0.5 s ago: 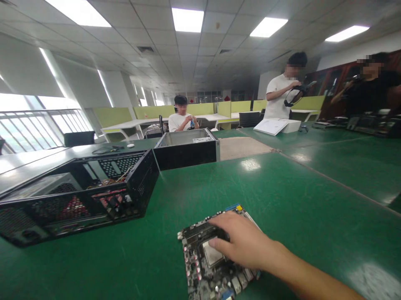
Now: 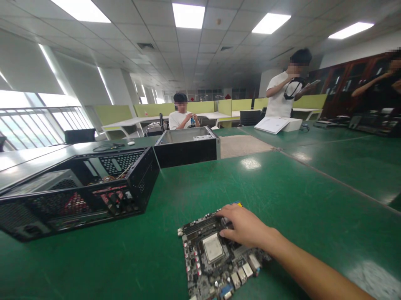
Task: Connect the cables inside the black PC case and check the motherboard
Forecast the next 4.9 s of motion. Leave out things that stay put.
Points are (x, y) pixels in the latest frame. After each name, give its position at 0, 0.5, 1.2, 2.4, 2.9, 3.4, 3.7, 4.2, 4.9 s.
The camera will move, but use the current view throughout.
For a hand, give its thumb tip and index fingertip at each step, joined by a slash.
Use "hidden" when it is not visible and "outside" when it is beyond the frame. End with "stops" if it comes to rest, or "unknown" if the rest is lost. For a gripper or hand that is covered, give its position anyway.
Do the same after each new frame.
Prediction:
open black PC case with red card: (85, 193) (85, 193) (85, 193) (82, 188) (118, 206) (228, 232) stops
black motherboard: (222, 250) (223, 251) (229, 247) (277, 157) stops
right hand: (223, 234)/(216, 217) (220, 237)/(215, 224) (198, 280)/(189, 261) (269, 163)/(274, 164) (248, 139)/(248, 144) unknown

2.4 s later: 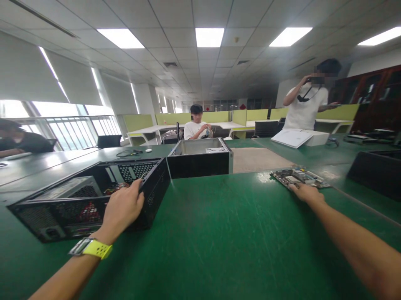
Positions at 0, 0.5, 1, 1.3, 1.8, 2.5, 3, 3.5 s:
open black PC case with red card: (97, 198) (124, 226) (239, 277) stops
left hand: (142, 191)/(141, 183) (197, 232)/(197, 226) (232, 231)/(224, 225) (212, 265)/(216, 256) (213, 266)/(217, 257) (215, 269)/(218, 261) (216, 269)/(219, 257) (220, 272)/(218, 255)
right hand: (290, 185)/(295, 186) (266, 157)/(265, 161) unknown

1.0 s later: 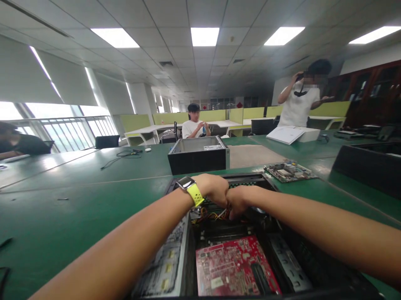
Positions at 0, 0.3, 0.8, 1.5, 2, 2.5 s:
left hand: (227, 209)/(221, 206) (212, 238)/(214, 232) (213, 239)/(215, 233) (214, 241)/(217, 236) (215, 241)/(217, 234) (218, 243)/(216, 232)

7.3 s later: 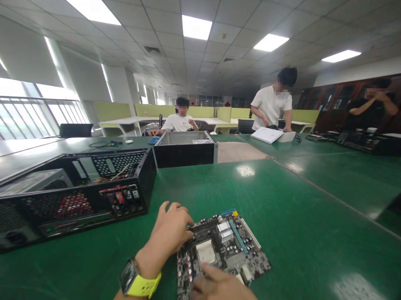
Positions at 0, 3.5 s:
black motherboard: (221, 253) (296, 177)
right hand: outside (244, 220)/(243, 217)

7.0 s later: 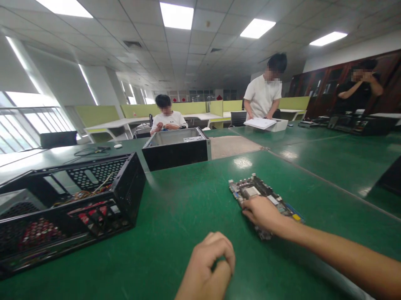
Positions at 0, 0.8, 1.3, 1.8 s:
open black PC case with red card: (70, 208) (70, 208) (70, 208) (42, 214)
black motherboard: (263, 203) (219, 263) (246, 196) (257, 168)
left hand: (220, 256)/(221, 268) (187, 239)/(195, 236) (171, 224)/(174, 216) (119, 189)/(112, 193)
right hand: (246, 212)/(246, 212) (213, 236)/(212, 225) unknown

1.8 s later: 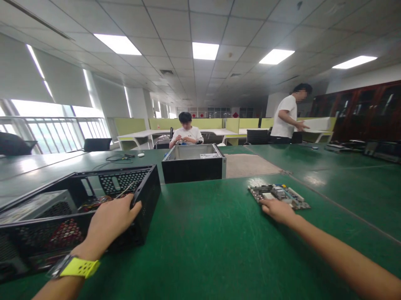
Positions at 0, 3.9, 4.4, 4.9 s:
open black PC case with red card: (78, 217) (87, 219) (78, 224) (78, 224)
black motherboard: (278, 196) (284, 192) (285, 191) (260, 252)
right hand: (264, 208)/(260, 205) (111, 226)/(124, 211) (285, 199)/(287, 202) (253, 289)/(253, 291)

